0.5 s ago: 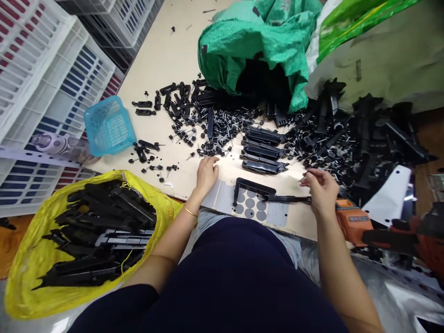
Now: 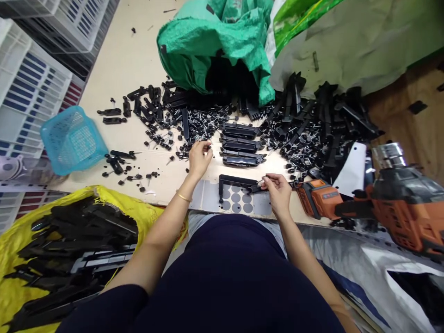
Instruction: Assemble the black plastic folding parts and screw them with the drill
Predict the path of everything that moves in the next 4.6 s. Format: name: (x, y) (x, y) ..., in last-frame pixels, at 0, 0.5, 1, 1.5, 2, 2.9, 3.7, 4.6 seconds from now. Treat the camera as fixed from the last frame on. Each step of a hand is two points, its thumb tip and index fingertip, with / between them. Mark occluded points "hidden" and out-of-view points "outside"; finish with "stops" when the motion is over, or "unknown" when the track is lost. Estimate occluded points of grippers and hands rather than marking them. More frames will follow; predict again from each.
black plastic folding stand assembly: (240, 183) (239, 182) (238, 181) (238, 181) (238, 181) (248, 180) (248, 230) (273, 203)
left hand: (211, 152)/(212, 146) (221, 170)/(216, 165) (222, 179)/(223, 175) (222, 181)/(223, 171) (224, 179)/(224, 175) (235, 201)/(249, 171) (251, 243)/(256, 212) (275, 219)/(276, 183)
right hand: (265, 178)/(267, 176) (258, 177)/(262, 179) (254, 183)/(255, 182) (257, 194)/(256, 179) (260, 191)/(252, 180) (264, 186)/(258, 169) (251, 242)/(267, 243) (302, 163)/(278, 159)

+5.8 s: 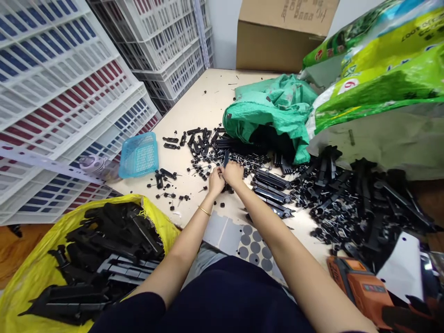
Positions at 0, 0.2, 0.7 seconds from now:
flat black slotted plastic plate: (226, 159) (226, 159) (236, 157)
left hand: (219, 176)/(221, 168) (211, 169)/(212, 161) (207, 154)/(205, 152)
right hand: (223, 166)/(229, 164) (223, 168)/(228, 163) (237, 163)/(238, 167)

